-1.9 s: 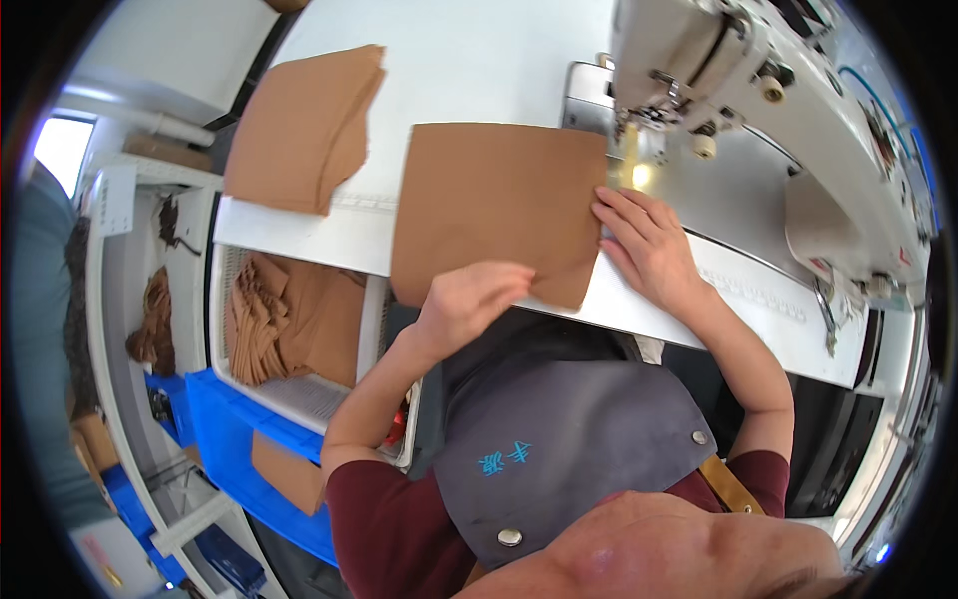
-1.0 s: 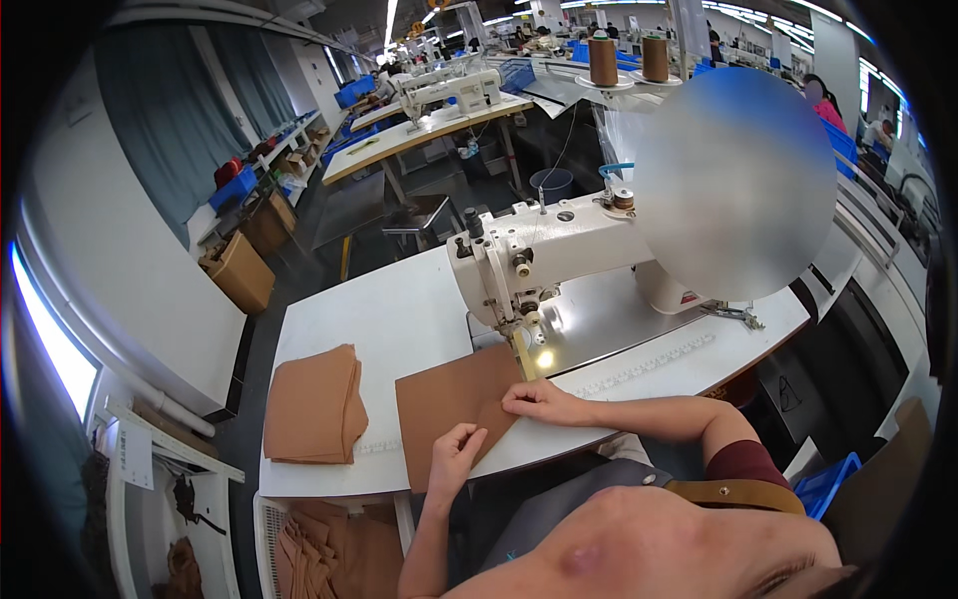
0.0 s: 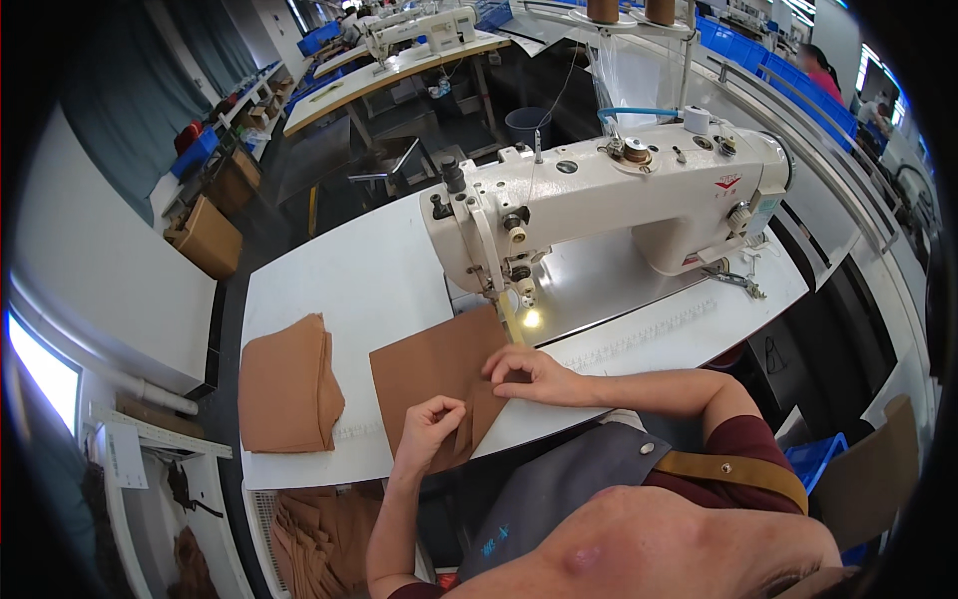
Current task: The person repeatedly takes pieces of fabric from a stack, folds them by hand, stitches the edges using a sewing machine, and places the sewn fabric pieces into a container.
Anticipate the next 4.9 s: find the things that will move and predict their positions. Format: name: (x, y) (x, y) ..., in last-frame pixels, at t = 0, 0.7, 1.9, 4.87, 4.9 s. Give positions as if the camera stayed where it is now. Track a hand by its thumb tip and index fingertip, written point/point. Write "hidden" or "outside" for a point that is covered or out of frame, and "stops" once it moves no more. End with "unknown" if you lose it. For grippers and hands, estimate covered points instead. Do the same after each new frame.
left hand: (461, 411)/(466, 410) (241, 350)/(239, 345) unknown
right hand: (500, 399)/(491, 392) (499, 421)/(477, 405) (885, 280)/(909, 236) (875, 311)/(891, 257) (865, 320)/(882, 265)

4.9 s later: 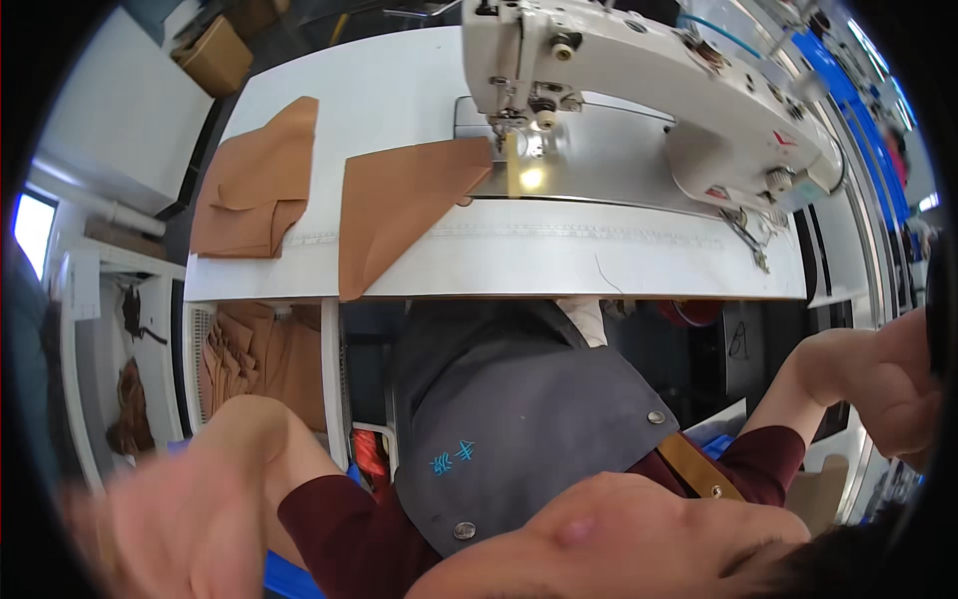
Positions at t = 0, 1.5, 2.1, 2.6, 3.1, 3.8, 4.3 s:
brown fabric piece: (401, 202) (416, 242) (423, 223) (426, 216) (427, 218) (428, 218) (423, 210)
right hand: (901, 316)/(934, 271) (525, 239)/(504, 230) (509, 244)/(497, 215) (513, 238)/(504, 210) (514, 235)/(506, 210) (522, 221)/(515, 201) (513, 227)/(501, 193)

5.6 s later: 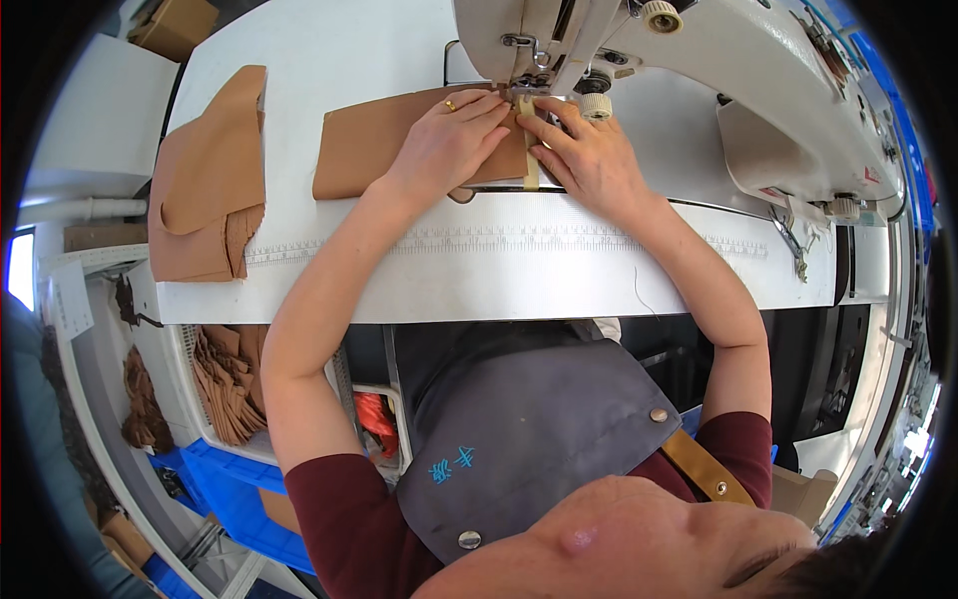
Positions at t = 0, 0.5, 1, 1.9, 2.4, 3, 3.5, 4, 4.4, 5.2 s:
brown fabric piece: (416, 144) (411, 116) (405, 80) (410, 111) (447, 214) (431, 207) (426, 187) (421, 171) (420, 164) (417, 121)
left hand: (499, 133)/(503, 103) (491, 112)/(494, 90) (486, 75)/(489, 67) (411, 101)/(409, 81) (420, 203)/(425, 154) (509, 182)/(506, 143) (504, 180)/(507, 146) (500, 150)/(506, 122) (496, 141)/(505, 113) (490, 100)/(489, 89)
right hand: (538, 152)/(524, 120) (548, 161)/(525, 146) (550, 130)/(526, 106) (557, 122)/(545, 104) (569, 121)/(564, 99) (553, 286)/(538, 254) (562, 178)/(539, 151) (547, 156)/(525, 128) (546, 147)/(525, 119) (549, 161)/(522, 145)

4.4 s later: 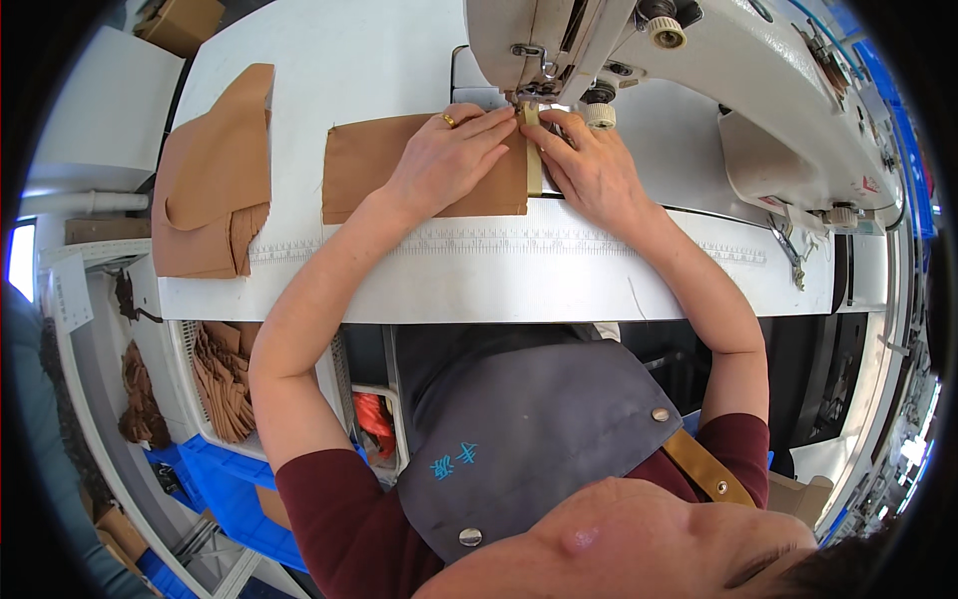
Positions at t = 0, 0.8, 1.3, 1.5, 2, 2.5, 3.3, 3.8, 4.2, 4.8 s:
brown fabric piece: (425, 168) (422, 125) (423, 100) (423, 102) (421, 99) (407, 98) (281, 390) hidden hidden hidden
brown fabric piece: (216, 166) (216, 166) (216, 166) (216, 166) (216, 166) (216, 166) (216, 166) (259, 180) (426, 223) (421, 203)
left hand: (500, 146)/(509, 118) (495, 105)/(494, 94) (491, 84)/(492, 80) (489, 85)/(491, 79) (491, 84)/(492, 75) (485, 108)/(463, 58) (288, 367)/(262, 359) (305, 330)/(288, 311) (460, 315)/(466, 268) (403, 227)/(404, 214)
right hand: (549, 154)/(529, 125) (552, 167)/(526, 151) (563, 145)/(540, 120) (559, 144)/(533, 120) (556, 140)/(531, 121) (566, 136)/(549, 120) (380, 204)/(351, 185) (385, 187)/(379, 180) (548, 294)/(537, 279) (542, 220)/(521, 197)

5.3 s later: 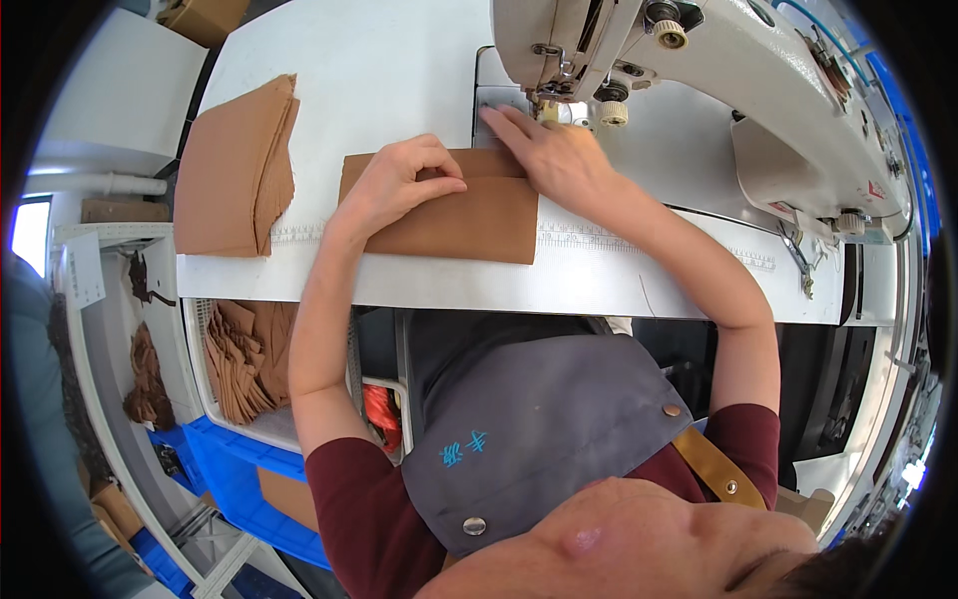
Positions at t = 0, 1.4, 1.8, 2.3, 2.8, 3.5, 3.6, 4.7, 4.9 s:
brown fabric piece: (445, 207) (446, 201) (447, 200) (447, 199) (441, 191) (444, 158) (444, 156) (444, 143) (444, 135)
left hand: (456, 183)/(450, 181) (458, 166)/(447, 165) (461, 163)/(450, 162) (463, 159)/(449, 159) (476, 160)/(473, 137) (513, 160)/(527, 137) (513, 158)/(527, 135) (517, 152)/(529, 117) (516, 144)/(528, 112)
right hand: (536, 152)/(495, 112) (592, 174)/(592, 139) (595, 172)/(591, 141) (584, 179)/(575, 151) (568, 210)/(534, 181) (574, 175)/(541, 147) (574, 173)/(541, 146) (571, 177)/(543, 152) (569, 191)/(540, 170)

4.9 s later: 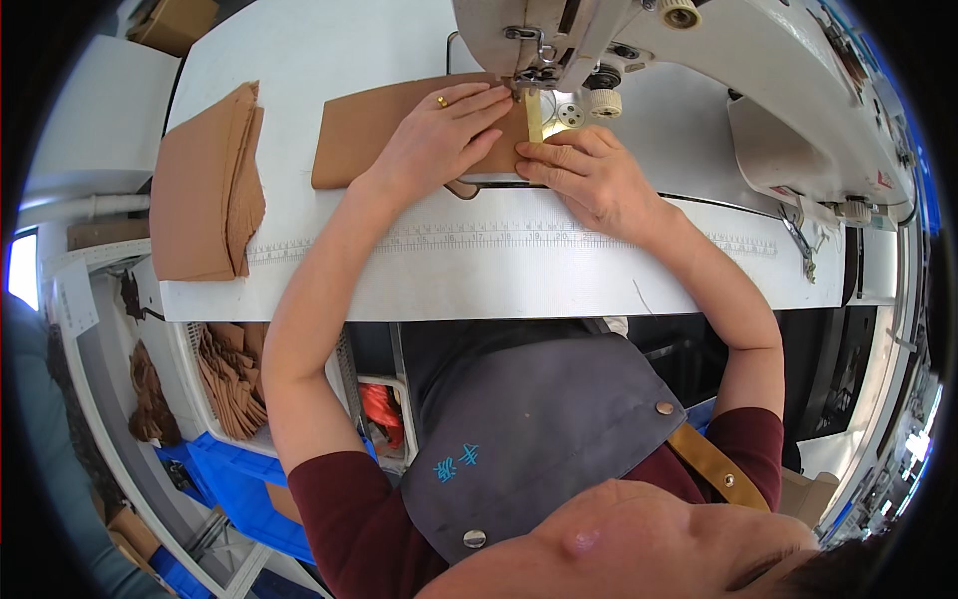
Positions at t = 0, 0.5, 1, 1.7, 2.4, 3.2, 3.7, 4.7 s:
brown fabric piece: (418, 132) (412, 81) (412, 75) (386, 219) (454, 242) (447, 251) (426, 212) (423, 201)
metal thread snips: (796, 240) (796, 240) (796, 240) (796, 240) (792, 227) (535, 144) (692, 157) (722, 171)
left hand: (496, 135)/(508, 99) (490, 79)/(493, 65) (486, 70)/(489, 59) (376, 223)/(367, 182) (431, 270)/(440, 218) (420, 252)/(427, 201) (395, 222)/(373, 194) (499, 175)/(501, 154)
right hand: (557, 183)/(524, 162) (556, 135)/(531, 112) (559, 126)/(532, 99) (560, 116)/(551, 96) (794, 241)/(799, 224) (550, 152)/(552, 121) (691, 187)/(700, 156) (536, 301)/(524, 258)

